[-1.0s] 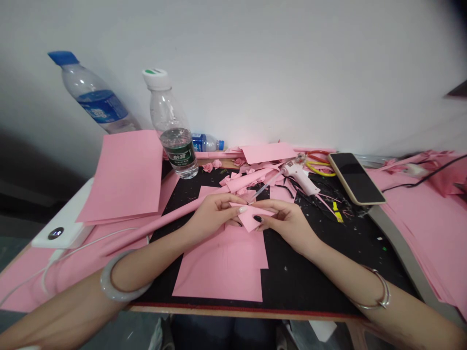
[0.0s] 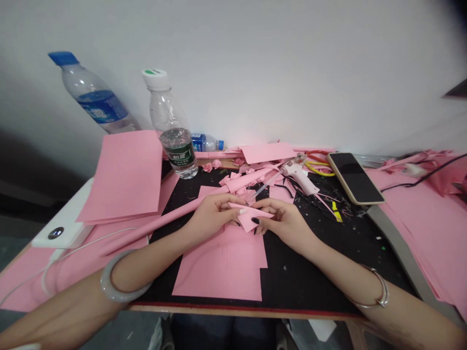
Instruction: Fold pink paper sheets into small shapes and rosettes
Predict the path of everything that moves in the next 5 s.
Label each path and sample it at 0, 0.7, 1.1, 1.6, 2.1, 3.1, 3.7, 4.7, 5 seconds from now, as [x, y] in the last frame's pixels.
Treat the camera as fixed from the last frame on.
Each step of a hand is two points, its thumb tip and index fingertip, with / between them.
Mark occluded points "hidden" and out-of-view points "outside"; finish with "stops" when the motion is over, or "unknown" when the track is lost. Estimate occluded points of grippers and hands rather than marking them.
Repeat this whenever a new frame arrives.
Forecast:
small pink paper square: [250, 218] [250, 212] [250, 211] [250, 212] [250, 212] [251, 222] [251, 210] [256, 246] [257, 248]
left hand: [246, 210]/[248, 205] [250, 218]/[250, 227] [250, 215]/[249, 227] [249, 215]/[249, 228] [251, 215]/[249, 228] [251, 235]/[248, 242] [248, 219]/[245, 227] [250, 256]/[234, 257] [250, 258]/[233, 257]
right hand: [254, 220]/[252, 209] [255, 218]/[254, 211] [254, 219]/[251, 214] [253, 219]/[252, 219] [253, 220]/[253, 217] [255, 219]/[257, 232] [262, 209]/[281, 227] [254, 227]/[259, 236] [254, 227]/[261, 234]

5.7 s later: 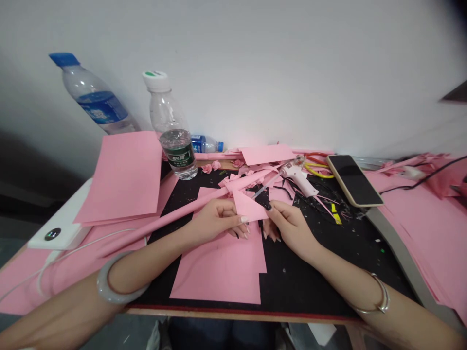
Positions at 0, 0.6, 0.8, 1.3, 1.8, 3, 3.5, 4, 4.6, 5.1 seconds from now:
small pink paper square: [249, 208] [252, 205] [249, 208] [245, 218] [252, 219] [248, 252] [247, 221] [253, 215] [246, 210] [247, 214]
left hand: [250, 219]/[247, 225] [246, 211]/[247, 190] [250, 219]/[254, 196] [249, 226]/[251, 226] [243, 224]/[244, 234] [244, 207]/[250, 208] [242, 201]/[248, 196] [253, 223]/[257, 235] [253, 223]/[260, 226] [248, 226]/[260, 223]
right hand: [267, 206]/[270, 225] [267, 202]/[274, 222] [266, 204]/[272, 223] [245, 245]/[252, 219] [259, 219]/[253, 220] [263, 207]/[255, 206] [260, 211]/[260, 201] [258, 215]/[255, 213] [269, 220]/[248, 201] [263, 221]/[242, 211]

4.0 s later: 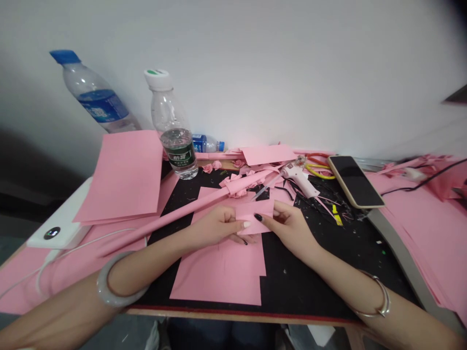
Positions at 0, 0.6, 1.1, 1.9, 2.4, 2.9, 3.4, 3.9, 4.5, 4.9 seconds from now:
small pink paper square: [254, 216] [247, 211] [248, 215] [247, 215] [255, 233] [256, 229] [256, 239] [256, 250] [253, 215] [248, 208]
left hand: [254, 224]/[258, 236] [254, 223]/[261, 227] [250, 226]/[261, 223] [253, 225]/[261, 226] [251, 242]/[256, 250] [254, 237]/[257, 240] [253, 239]/[238, 245] [253, 252]/[234, 253] [253, 222]/[249, 229] [247, 213]/[246, 218]
right hand: [259, 216]/[256, 214] [270, 221]/[250, 202] [264, 222]/[243, 211] [263, 224]/[242, 214] [256, 225]/[267, 234] [255, 221]/[275, 232] [252, 230]/[264, 236] [259, 219]/[269, 239] [255, 219]/[267, 238] [261, 213]/[273, 236]

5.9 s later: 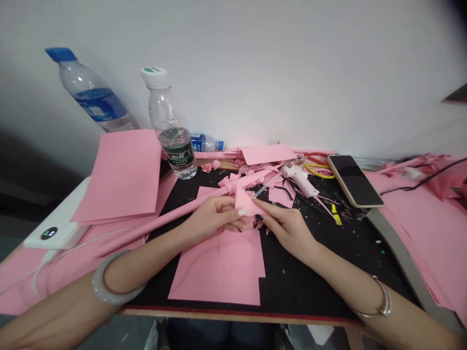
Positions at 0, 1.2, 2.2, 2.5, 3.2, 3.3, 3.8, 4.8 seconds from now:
small pink paper square: [247, 204] [256, 195] [247, 207] [249, 207] [252, 199] [252, 201] [253, 210] [253, 211]
left hand: [247, 212]/[249, 214] [242, 202]/[235, 208] [242, 206]/[242, 216] [242, 207]/[248, 208] [242, 206]/[245, 206] [242, 205]/[243, 211] [246, 216]/[243, 225] [246, 210]/[242, 219]
right hand: [262, 215]/[251, 198] [278, 196]/[268, 207] [259, 214]/[260, 223] [264, 208]/[260, 205] [266, 207]/[265, 212] [264, 208]/[264, 217] [259, 213]/[264, 217] [265, 219]/[265, 234]

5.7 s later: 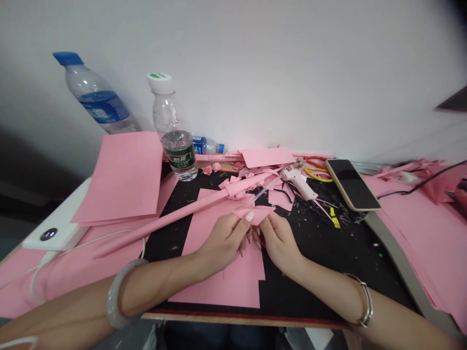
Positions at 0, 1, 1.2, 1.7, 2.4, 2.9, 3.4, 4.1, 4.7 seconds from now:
left hand: [252, 213]/[251, 239] [253, 212]/[257, 219] [254, 212]/[255, 224] [248, 204]/[249, 214] [256, 214]/[241, 209] [255, 217]/[246, 207] [254, 217]/[245, 208] [255, 217]/[255, 214] [251, 221]/[255, 228]
right hand: [259, 213]/[257, 233] [258, 219]/[256, 229] [256, 218]/[254, 227] [257, 212]/[260, 226] [266, 207]/[267, 225] [263, 208]/[265, 222] [264, 209]/[259, 210] [262, 210]/[266, 215] [255, 216]/[261, 224]

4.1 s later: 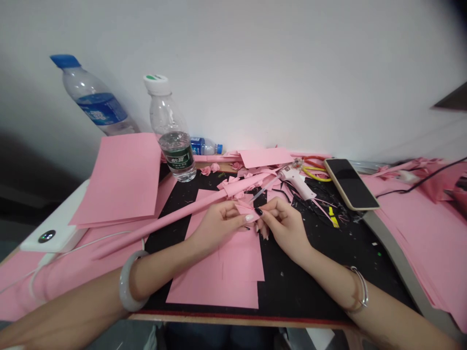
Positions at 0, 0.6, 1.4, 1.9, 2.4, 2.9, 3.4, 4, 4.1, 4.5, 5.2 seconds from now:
small pink paper square: [248, 213] [249, 216] [251, 217] [250, 210] [251, 210] [251, 225] [250, 217] stops
left hand: [253, 217]/[253, 214] [249, 221]/[252, 228] [253, 223]/[248, 231] [248, 213]/[245, 224] [250, 212]/[246, 222] [253, 222]/[249, 231] [251, 218]/[253, 227] [246, 215]/[253, 218] [245, 217]/[254, 209] [249, 219]/[255, 220] [246, 215]/[253, 227]
right hand: [260, 210]/[264, 215] [253, 216]/[259, 224] [255, 216]/[260, 225] [253, 217]/[263, 231] [257, 212]/[260, 231] [258, 211]/[258, 217] [259, 212]/[265, 213] [255, 212]/[263, 218] [255, 211]/[263, 218] [255, 214]/[264, 219] [256, 215]/[259, 214]

